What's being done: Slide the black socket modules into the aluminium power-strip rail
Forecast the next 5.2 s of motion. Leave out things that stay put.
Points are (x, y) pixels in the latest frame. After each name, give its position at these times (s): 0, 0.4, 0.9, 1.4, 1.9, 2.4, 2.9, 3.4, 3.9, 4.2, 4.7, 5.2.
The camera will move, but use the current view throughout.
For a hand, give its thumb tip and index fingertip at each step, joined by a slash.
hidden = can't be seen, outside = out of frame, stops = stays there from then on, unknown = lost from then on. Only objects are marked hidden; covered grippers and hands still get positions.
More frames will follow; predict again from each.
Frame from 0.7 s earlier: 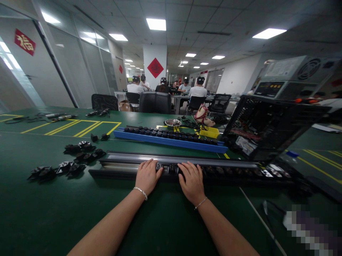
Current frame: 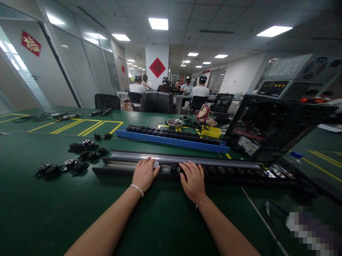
black socket module: (156, 166) (153, 166) (154, 165) (154, 165) (154, 165) (154, 164) (154, 165) (154, 164) (154, 165) (153, 165) (150, 165) (147, 165)
left hand: (159, 167)/(156, 161) (156, 167)/(154, 161) (156, 167)/(153, 161) (156, 167)/(153, 161) (156, 167)/(153, 160) (156, 166)/(153, 160) (155, 166)/(153, 160) (156, 166)/(154, 161) (156, 166)/(154, 161) (156, 166)/(153, 161) (153, 166)/(151, 161) (150, 167)/(148, 161)

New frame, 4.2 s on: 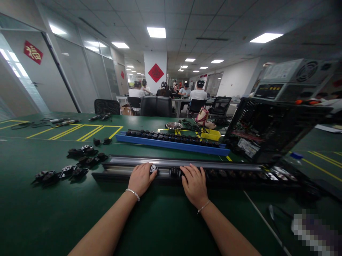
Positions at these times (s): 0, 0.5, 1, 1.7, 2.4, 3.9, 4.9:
black socket module: (153, 169) (150, 169) (147, 169) (142, 170) (135, 170) (125, 169) (118, 169)
left hand: (156, 171)/(153, 165) (153, 171)/(150, 166) (150, 171)/(147, 165) (144, 172)/(143, 165) (137, 171)/(136, 165) (125, 170)/(126, 163) (118, 169)/(118, 162)

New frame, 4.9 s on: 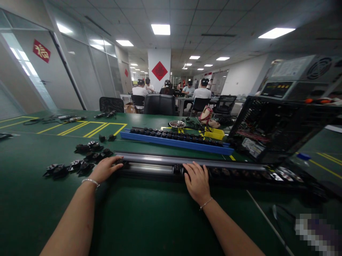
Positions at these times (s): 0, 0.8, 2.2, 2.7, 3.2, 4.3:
black socket module: (123, 164) (114, 163) hidden (98, 161) (91, 165) (90, 167)

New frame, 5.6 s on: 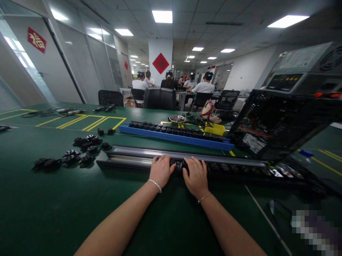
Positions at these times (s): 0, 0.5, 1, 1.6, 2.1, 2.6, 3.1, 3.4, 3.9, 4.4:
black socket module: (173, 164) (167, 163) (164, 162) (158, 161) (153, 160) (147, 160) (141, 159) (137, 159) (131, 159) (123, 157)
left hand: (174, 164)/(172, 158) (169, 164)/(167, 157) (165, 163)/(164, 156) (159, 162)/(158, 155) (154, 161)/(152, 154) (148, 161)/(146, 153) (143, 160)/(141, 153) (139, 160)/(138, 153) (134, 159)/(133, 152) (125, 158)/(125, 152)

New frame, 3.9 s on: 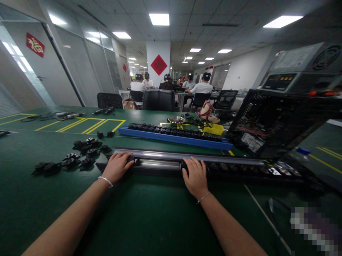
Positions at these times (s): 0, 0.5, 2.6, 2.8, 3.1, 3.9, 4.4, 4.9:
black socket module: (130, 161) (123, 160) (87, 156) (84, 163) (82, 163) (74, 162) stops
left hand: (133, 161)/(133, 154) (125, 160)/(125, 154) (90, 157)/(90, 154) (89, 163)/(89, 159) (83, 163)/(85, 158) (175, 167)/(173, 154) (187, 169)/(183, 163) (182, 169)/(180, 162)

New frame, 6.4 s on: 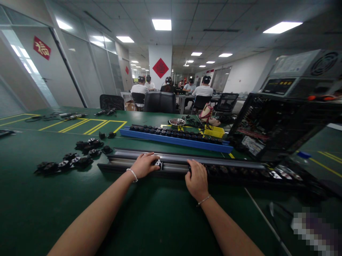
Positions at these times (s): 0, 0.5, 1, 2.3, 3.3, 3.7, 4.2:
black socket module: (158, 165) (151, 164) (142, 163) (123, 160) (105, 158) (99, 157) hidden
left hand: (158, 168)/(160, 158) (150, 166)/(152, 158) (141, 165)/(143, 157) (123, 163)/(126, 155) unknown

